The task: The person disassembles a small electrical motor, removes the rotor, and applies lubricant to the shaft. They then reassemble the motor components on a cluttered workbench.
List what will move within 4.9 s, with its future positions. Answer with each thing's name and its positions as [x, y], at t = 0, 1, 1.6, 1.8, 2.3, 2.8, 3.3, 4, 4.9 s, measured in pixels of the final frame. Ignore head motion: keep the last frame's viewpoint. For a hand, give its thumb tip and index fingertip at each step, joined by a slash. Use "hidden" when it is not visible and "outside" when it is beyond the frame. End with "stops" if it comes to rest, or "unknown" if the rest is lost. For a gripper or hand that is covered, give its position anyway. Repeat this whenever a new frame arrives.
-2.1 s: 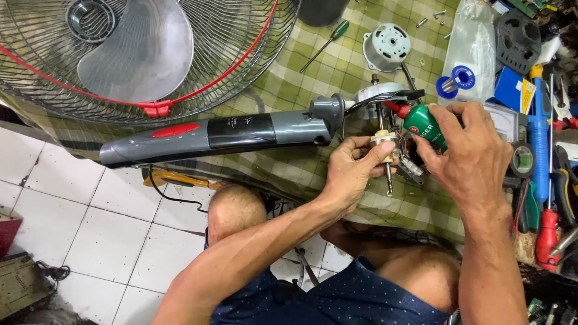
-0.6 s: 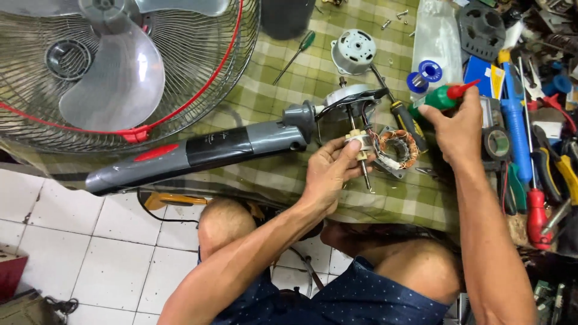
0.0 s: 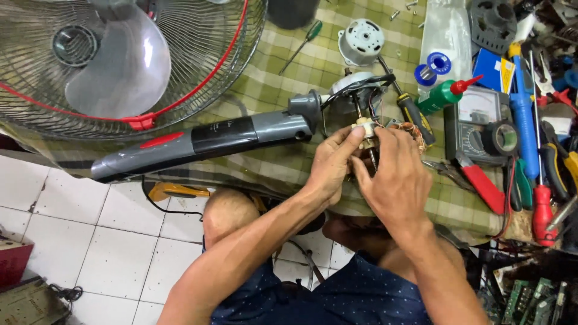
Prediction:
motor rotor with steel shaft: [366, 134] [361, 119] [364, 118] [362, 109] [353, 116] [357, 109] [359, 103] stops
gray fan stand with motor housing: [224, 137] [223, 136] [224, 134] [224, 135] [216, 135] [218, 134] [220, 134] [217, 137] [205, 137]
left hand: [359, 130]/[360, 126] [366, 79]/[367, 81] [363, 74]/[361, 82] [363, 74]/[361, 82] [357, 92]/[352, 85] [360, 85]/[350, 81] [352, 72]/[342, 88] stops
right hand: [355, 157]/[376, 128] [349, 122]/[367, 107] [353, 125]/[374, 113] [355, 117]/[372, 104] [342, 135]/[370, 121] [366, 128]/[369, 138] [367, 116]/[371, 125] [351, 123]/[380, 128] [468, 179]/[478, 165]

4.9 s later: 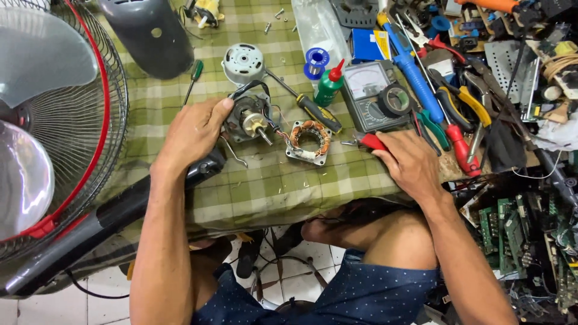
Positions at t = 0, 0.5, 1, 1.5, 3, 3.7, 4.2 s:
motor rotor with steel shaft: [253, 123] [253, 123] [253, 123] [253, 123] [253, 123] [250, 107] [254, 106]
paintbrush with blue handle: [442, 69] [442, 69] [442, 69] [437, 70] [262, 143] [253, 101] [321, 130]
left hand: [227, 103]/[231, 115] [230, 100]/[210, 126] [229, 100]/[209, 127] [229, 99]/[211, 126] [223, 106]/[226, 94] [228, 125]/[225, 81] [245, 127]/[245, 90]
right hand: [374, 150]/[376, 135] [457, 102]/[460, 94] [437, 72]/[446, 60] [436, 59]/[442, 50] [262, 148]/[260, 137] [237, 109]/[269, 113] [330, 150]/[328, 142]

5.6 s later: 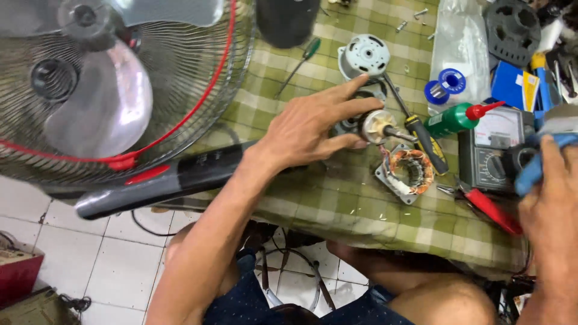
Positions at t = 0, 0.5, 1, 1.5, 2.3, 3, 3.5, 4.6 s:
motor rotor with steel shaft: [377, 126] [372, 126] [377, 130] [375, 133] [375, 132] [376, 132] [371, 140] [375, 133]
stator with copper windings: [406, 172] [394, 177] [403, 172] [413, 166] [404, 172] stops
paintbrush with blue handle: [553, 144] [532, 153] stops
left hand: [365, 143]/[380, 101] [361, 143]/[377, 99] [364, 144]/[381, 102] [361, 146]/[379, 105] [360, 140]/[360, 67] [362, 143]/[358, 65] [360, 151]/[350, 58] [366, 148]/[357, 57]
right hand: [540, 191]/[547, 138] [371, 168]/[376, 156] [349, 179]/[361, 164] [331, 182]/[359, 190] [317, 167]/[340, 117] [318, 164]/[332, 103] [408, 122]/[372, 104] [401, 140]/[363, 98]

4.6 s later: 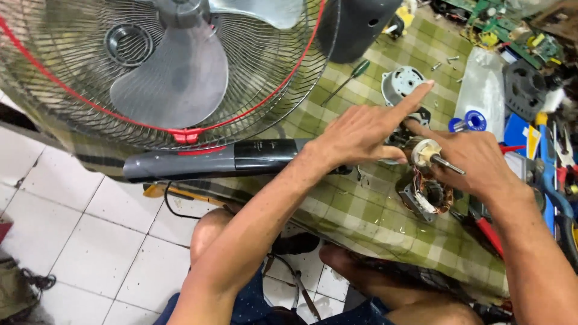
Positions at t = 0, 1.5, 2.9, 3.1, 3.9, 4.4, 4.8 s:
motor rotor with steel shaft: [424, 153] [424, 153] [416, 151] [409, 162] [420, 142] [414, 145] [425, 145]
gray fan stand with motor housing: [266, 155] [264, 157] [279, 143] [285, 136] [274, 149] [286, 135] [274, 155]
left hand: [408, 165]/[426, 86] [402, 163]/[426, 88] [382, 165]/[421, 87] [377, 150]/[392, 100] [372, 152]/[389, 103] [369, 146]/[368, 124] [374, 161]/[417, 114]
right hand: [433, 164]/[407, 121] [434, 189]/[421, 172] [409, 168]/[429, 152] [405, 178]/[423, 168] [429, 167]/[437, 163] [418, 168]/[432, 163] [429, 165]/[440, 161]

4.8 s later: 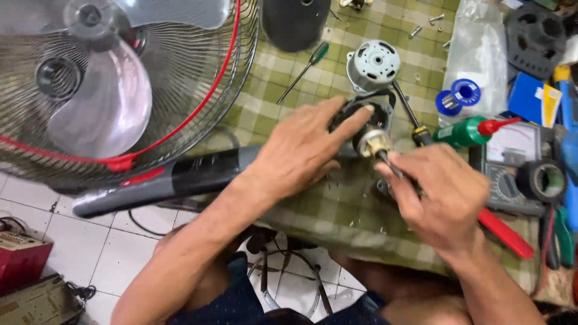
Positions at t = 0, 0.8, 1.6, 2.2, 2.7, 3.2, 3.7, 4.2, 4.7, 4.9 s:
motor rotor with steel shaft: [371, 142] [365, 167] [351, 147] [354, 154] [351, 151] [357, 154] [362, 160] [360, 156] [355, 151] [362, 160]
left hand: [333, 161]/[362, 103] [341, 169]/[358, 104] [322, 140]/[337, 114] [313, 137]/[334, 110] [311, 146]/[341, 111] [320, 142]/[338, 116] [314, 142]/[338, 114] [317, 145]/[337, 115] [315, 147]/[340, 115] [318, 147]/[341, 111]
right hand: [377, 165]/[391, 160] [373, 204]/[376, 204] [365, 167]/[390, 193] [366, 186]/[386, 189] [354, 182]/[382, 199] [359, 183]/[381, 195] [372, 196]/[399, 219] [373, 186]/[392, 215] [365, 186]/[383, 202] [377, 193]/[396, 225]

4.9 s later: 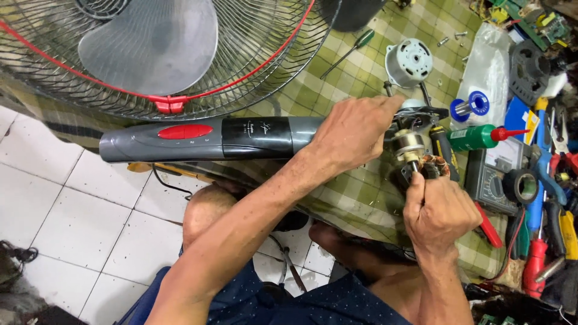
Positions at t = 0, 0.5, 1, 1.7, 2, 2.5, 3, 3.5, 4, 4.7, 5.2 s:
motor rotor with steel shaft: [408, 144] [408, 138] [407, 140] [405, 154] [406, 159] [405, 138] [406, 145] [406, 138] [407, 138] [408, 156] [419, 153]
left hand: [371, 125]/[403, 96] [381, 125]/[406, 102] [385, 131]/[407, 108] [380, 129]/[404, 104] [382, 130]/[403, 100] [382, 132]/[407, 101] [382, 131]/[408, 99] [384, 132]/[410, 100] [385, 134]/[411, 100] [383, 134]/[410, 104] [393, 128]/[420, 91]
right hand: [420, 174]/[428, 204] [407, 168]/[418, 172] [391, 149]/[423, 145] [404, 186]/[413, 202] [402, 186]/[418, 212] [404, 165]/[408, 187] [406, 174]/[415, 197] [406, 162]/[413, 187] [407, 162]/[414, 188] [404, 179]/[411, 201] [408, 188]/[427, 193]

